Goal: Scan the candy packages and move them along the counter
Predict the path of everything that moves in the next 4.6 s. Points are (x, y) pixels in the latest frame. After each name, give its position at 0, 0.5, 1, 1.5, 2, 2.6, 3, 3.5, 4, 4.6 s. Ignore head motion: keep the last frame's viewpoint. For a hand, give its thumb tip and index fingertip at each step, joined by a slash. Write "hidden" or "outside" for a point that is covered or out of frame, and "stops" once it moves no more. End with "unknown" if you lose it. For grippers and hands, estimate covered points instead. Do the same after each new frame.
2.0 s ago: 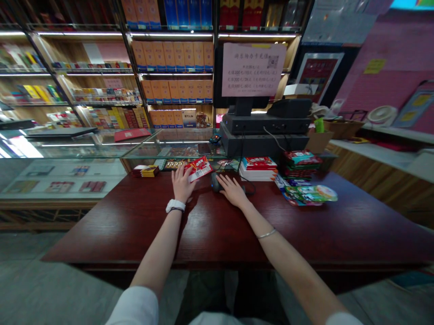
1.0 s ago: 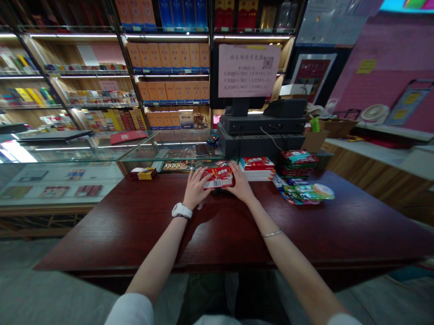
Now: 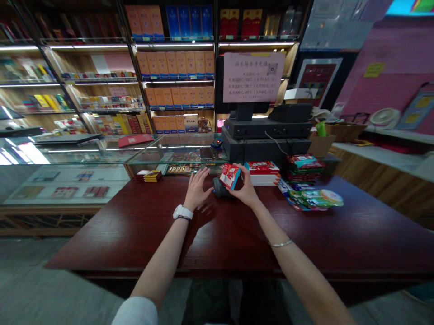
red candy package: (230, 176) (229, 183) (224, 188) (227, 182) (221, 177) (210, 180) (178, 197) (169, 211) (165, 210) (148, 197)
left hand: (212, 187)/(210, 170) (218, 195)/(225, 181) (218, 194)/(225, 185) (217, 190)/(224, 181) (207, 185)/(212, 174) (199, 190)/(197, 180) (166, 208)/(163, 194) (155, 221)/(159, 211) (165, 230)/(164, 215) (148, 209)/(148, 200)
right hand: (226, 187)/(236, 164) (230, 190)/(227, 168) (226, 194)/(218, 174) (231, 188)/(235, 168) (227, 187)/(232, 169) (217, 189)/(219, 172) (193, 209)/(185, 199) (182, 219)/(178, 206) (180, 233)/(178, 217) (155, 216)/(159, 204)

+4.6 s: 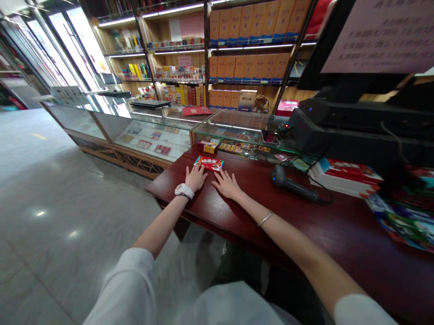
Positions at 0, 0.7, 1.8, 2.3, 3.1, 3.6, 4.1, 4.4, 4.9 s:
red candy package: (209, 163) (202, 154) stops
left hand: (207, 174)/(206, 167) (200, 164)/(199, 157) (205, 168)/(202, 159) (257, 172)/(256, 158) (331, 183)/(333, 171) (337, 177)/(336, 164) (334, 179)/(334, 165) (335, 179)/(337, 166) (333, 175)/(336, 163)
right hand: (212, 182)/(215, 173) (203, 170)/(206, 163) (212, 179)/(214, 167) (266, 175)/(267, 160) (352, 189)/(360, 176) (361, 185)/(374, 175) (358, 187)/(371, 172) (361, 188)/(372, 173) (363, 186)/(369, 171)

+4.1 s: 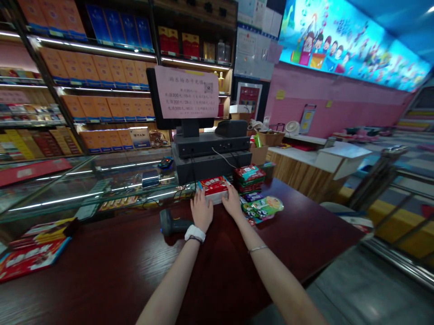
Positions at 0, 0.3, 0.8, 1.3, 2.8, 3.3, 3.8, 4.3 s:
red candy package: (213, 186) (214, 186) (214, 187) (208, 186) (169, 216) (167, 216) (169, 215) (163, 223)
left hand: (208, 201)/(205, 188) (209, 200)/(206, 188) (206, 197)/(204, 186) (197, 196)/(196, 193) (156, 231)/(146, 210) (152, 230)/(145, 208) (152, 233)/(155, 211) (149, 236)/(147, 211)
right hand: (225, 196)/(225, 182) (226, 197)/(226, 183) (226, 195)/(224, 182) (219, 191)/(219, 185) (188, 220)/(183, 199) (184, 222)/(177, 208) (184, 221)/(177, 208) (174, 235)/(173, 208)

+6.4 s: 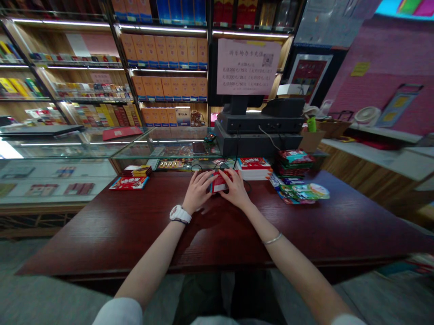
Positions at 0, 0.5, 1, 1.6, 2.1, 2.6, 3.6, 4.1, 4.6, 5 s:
red candy package: (219, 182) (221, 179) (217, 181) (215, 180) (215, 179) (203, 171) (198, 170) (192, 166) stops
black handheld barcode scanner: (214, 187) (214, 187) (214, 187) (214, 187) (214, 187) (214, 187) (216, 192) (218, 182) (222, 176) (216, 181)
left hand: (213, 190)/(218, 176) (213, 189)/(217, 176) (209, 190)/(214, 179) (207, 190)/(209, 183) (206, 188)/(209, 180) (197, 183)/(197, 176) (195, 183)/(194, 176) (190, 179)/(188, 173) stops
right hand: (222, 189)/(219, 171) (229, 185)/(229, 166) (222, 189)/(220, 177) (227, 187)/(226, 168) (225, 187)/(224, 169) (221, 195)/(222, 173) (227, 195)/(218, 183) (224, 188)/(221, 176) (227, 184)/(227, 172) (223, 188)/(222, 172)

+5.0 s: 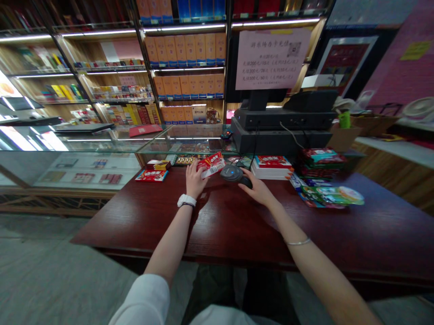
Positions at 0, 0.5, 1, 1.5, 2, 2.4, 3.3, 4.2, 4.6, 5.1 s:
red candy package: (211, 164) (210, 165) (210, 164) (213, 163) (220, 165) (231, 171) (231, 176) (237, 176) (244, 176) (235, 176)
black handheld barcode scanner: (235, 176) (236, 176) (235, 176) (233, 183) (233, 184) (232, 187) stops
left hand: (208, 177)/(207, 170) (207, 177)/(207, 170) (207, 176)/(205, 169) (209, 176)/(208, 170) (215, 177)/(214, 171) (223, 182)/(223, 176) (230, 185)/(231, 180) (229, 185)/(232, 171) (229, 183)/(230, 167) (227, 182)/(227, 162)
right hand: (239, 185)/(239, 169) (239, 184)/(239, 168) (239, 185)/(236, 168) (238, 192)/(231, 175) (234, 191)/(233, 174) (242, 182)/(248, 161) (237, 185)/(231, 168) (242, 184)/(228, 173) (243, 181)/(238, 175) (235, 185)/(235, 184)

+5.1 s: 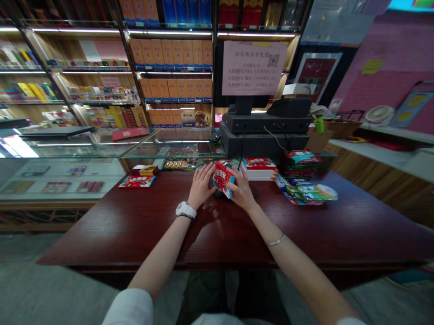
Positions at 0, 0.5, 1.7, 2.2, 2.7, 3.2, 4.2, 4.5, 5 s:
red candy package: (224, 179) (215, 184) (217, 178) (178, 182) (149, 182) (142, 183) (137, 182) stops
left hand: (216, 185)/(216, 166) (209, 185)/(212, 168) (207, 186)/(212, 170) (167, 194)/(174, 174) (134, 194)/(141, 176) (131, 192)/(140, 179) (133, 190)/(133, 186) (129, 189)/(132, 189) (136, 192)/(137, 183)
right hand: (224, 188)/(223, 187) (218, 190)/(212, 182) (226, 185)/(226, 170) (189, 189)/(185, 174) (156, 192)/(152, 179) (146, 190)/(145, 179) (144, 196)/(143, 188) stops

